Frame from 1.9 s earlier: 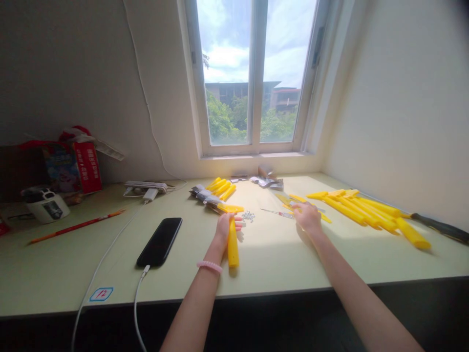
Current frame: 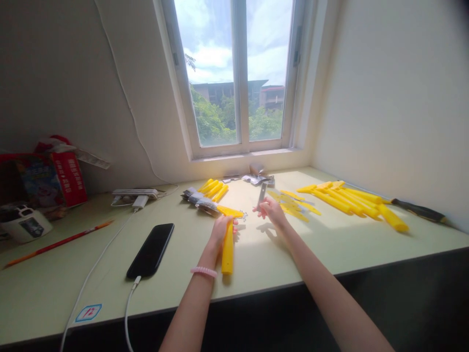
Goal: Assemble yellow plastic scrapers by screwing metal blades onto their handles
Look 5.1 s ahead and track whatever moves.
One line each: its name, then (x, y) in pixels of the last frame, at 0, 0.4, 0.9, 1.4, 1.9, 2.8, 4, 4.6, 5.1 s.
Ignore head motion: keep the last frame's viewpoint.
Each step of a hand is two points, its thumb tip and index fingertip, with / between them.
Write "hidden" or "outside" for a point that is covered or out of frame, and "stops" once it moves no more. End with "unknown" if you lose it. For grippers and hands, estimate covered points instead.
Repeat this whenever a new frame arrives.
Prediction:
yellow plastic scraper handle: (228, 244) (229, 248) (229, 249) (230, 251) (230, 252) (230, 255) (226, 259) (228, 258) (225, 252)
metal scraper blade: (262, 195) (258, 199) (256, 197) (242, 209) (245, 208) (239, 213) (233, 214) (234, 214) (224, 213)
left hand: (233, 216)/(233, 217) (237, 218)/(238, 221) (239, 219)/(240, 221) (241, 221)/(243, 223) (240, 221)/(243, 225) (241, 218)/(243, 219) (229, 212)/(229, 220) (234, 215)/(234, 217) (221, 212)/(221, 214)
right hand: (260, 205)/(260, 206) (258, 208)/(255, 208) (259, 204)/(252, 202) (250, 211)/(244, 207) (253, 207)/(252, 204) (245, 219)/(243, 222) (245, 221)/(247, 224) (244, 221)/(248, 224) (263, 207)/(259, 209)

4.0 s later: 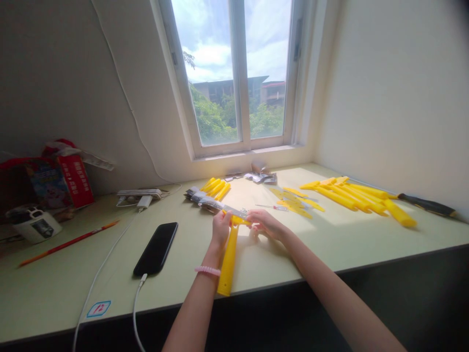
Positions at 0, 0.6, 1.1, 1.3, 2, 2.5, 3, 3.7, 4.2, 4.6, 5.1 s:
yellow plastic clamp plate: hidden hidden hidden hidden (289, 204) (249, 199) (235, 210) (231, 212) (230, 217) (228, 217) (232, 213)
left hand: (232, 210)/(232, 219) (237, 213)/(236, 215) (223, 211)/(224, 213) (224, 211)/(224, 213) (227, 212)/(227, 215) (229, 213)/(230, 213) (228, 212)/(229, 212) (223, 209)/(227, 209) (218, 214)/(221, 216) (219, 214)/(221, 216) (224, 210)/(229, 212)
right hand: (248, 219)/(249, 222) (247, 219)/(251, 222) (265, 204)/(262, 206) (278, 205)/(274, 202) (296, 206)/(293, 204) (253, 200)/(253, 192) (239, 211)/(238, 210) (235, 214)/(235, 213) (236, 218)/(233, 214) (235, 219)/(232, 214) (238, 215)/(235, 208)

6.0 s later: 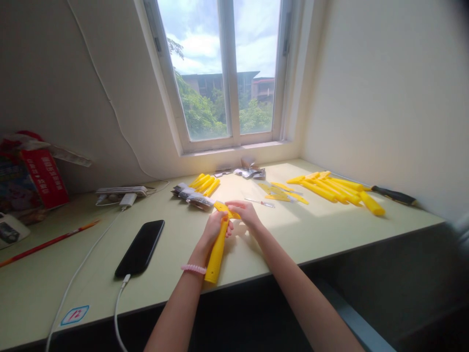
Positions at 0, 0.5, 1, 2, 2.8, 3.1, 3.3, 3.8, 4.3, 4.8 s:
yellow plastic clamp plate: (226, 209) (230, 213) (234, 217) (236, 218) (222, 210) (221, 211) (221, 210) (223, 211) (231, 216) (232, 216)
left hand: (227, 212)/(230, 213) (232, 215)/(235, 217) (233, 220)/(236, 225) (236, 220)/(238, 226) (225, 212)/(223, 215) (223, 213)/(221, 216) (224, 213)/(222, 216) (224, 215)/(223, 217) (232, 218)/(234, 220) (233, 219)/(236, 220)
right hand: (229, 208)/(226, 204) (232, 211)/(231, 206) (230, 212)/(229, 215) (231, 209)/(225, 203) (246, 207)/(241, 204) (243, 207)/(239, 206) (243, 207)/(239, 207) (241, 206)/(240, 207) (228, 212)/(227, 211) (227, 210)/(229, 209)

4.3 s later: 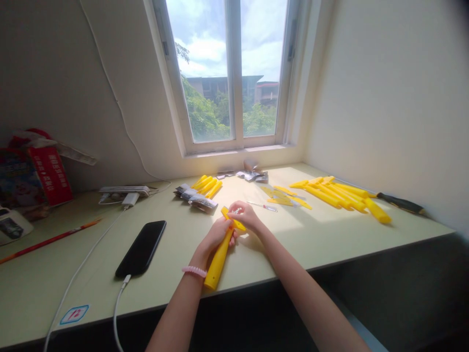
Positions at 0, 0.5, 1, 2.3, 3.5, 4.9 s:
yellow plastic clamp plate: (233, 219) (234, 219) (226, 214) stops
left hand: (233, 221)/(235, 223) (234, 222)/(237, 223) (228, 217)/(228, 218) (229, 217)/(229, 218) (223, 216)/(223, 219) (227, 217)/(227, 219)
right hand: (230, 214)/(229, 213) (229, 213)/(230, 212) (244, 210)/(240, 209) (243, 211)/(243, 214) (250, 215)/(248, 217) (239, 218)/(239, 218)

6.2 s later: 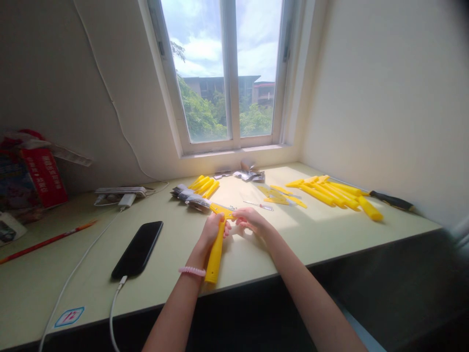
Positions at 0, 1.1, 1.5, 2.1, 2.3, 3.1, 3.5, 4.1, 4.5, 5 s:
yellow plastic scraper handle: (216, 249) (217, 256) (219, 253) (207, 237) (205, 224) (210, 228) stops
yellow plastic clamp plate: (223, 211) (224, 213) (224, 211) (214, 203) (208, 192) (215, 197) (221, 199) (224, 200) (224, 201) (220, 202)
left hand: (224, 214)/(227, 218) (226, 231)/(233, 214) (224, 235)/(232, 214) (214, 219)/(218, 205) (212, 204)/(206, 193) (216, 207)/(211, 197) (220, 210)/(217, 199) (224, 212)/(223, 201) (222, 212)/(220, 201) (221, 211)/(216, 202)
right hand: (233, 216)/(235, 218) (234, 216)/(235, 219) (235, 215)/(238, 219) (237, 205)/(233, 208) (237, 209)/(233, 208) (236, 203)/(233, 203) (238, 199)/(233, 198) (233, 204)/(234, 204) (236, 201)/(236, 202) (263, 204)/(265, 205)

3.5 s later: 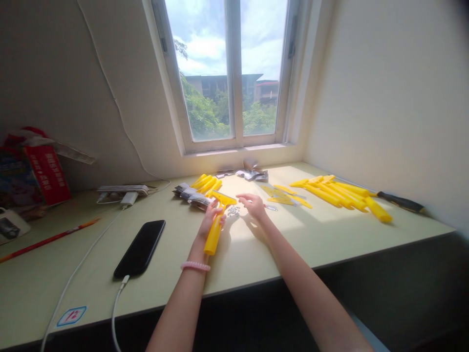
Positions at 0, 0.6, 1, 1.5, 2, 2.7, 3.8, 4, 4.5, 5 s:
small clear-handled screwdriver: (267, 206) (267, 206) (267, 206) (265, 205) (257, 200) (255, 201) (258, 204) (257, 204) (259, 203) (260, 199)
right hand: (241, 198)/(236, 197) (236, 203)/(237, 203) (239, 200)/(239, 201) (266, 203)/(268, 205) (259, 199)/(257, 200) (257, 201)/(254, 202) (258, 199)/(257, 202) (257, 200)/(258, 201) (261, 197)/(261, 199) (263, 194)/(263, 197)

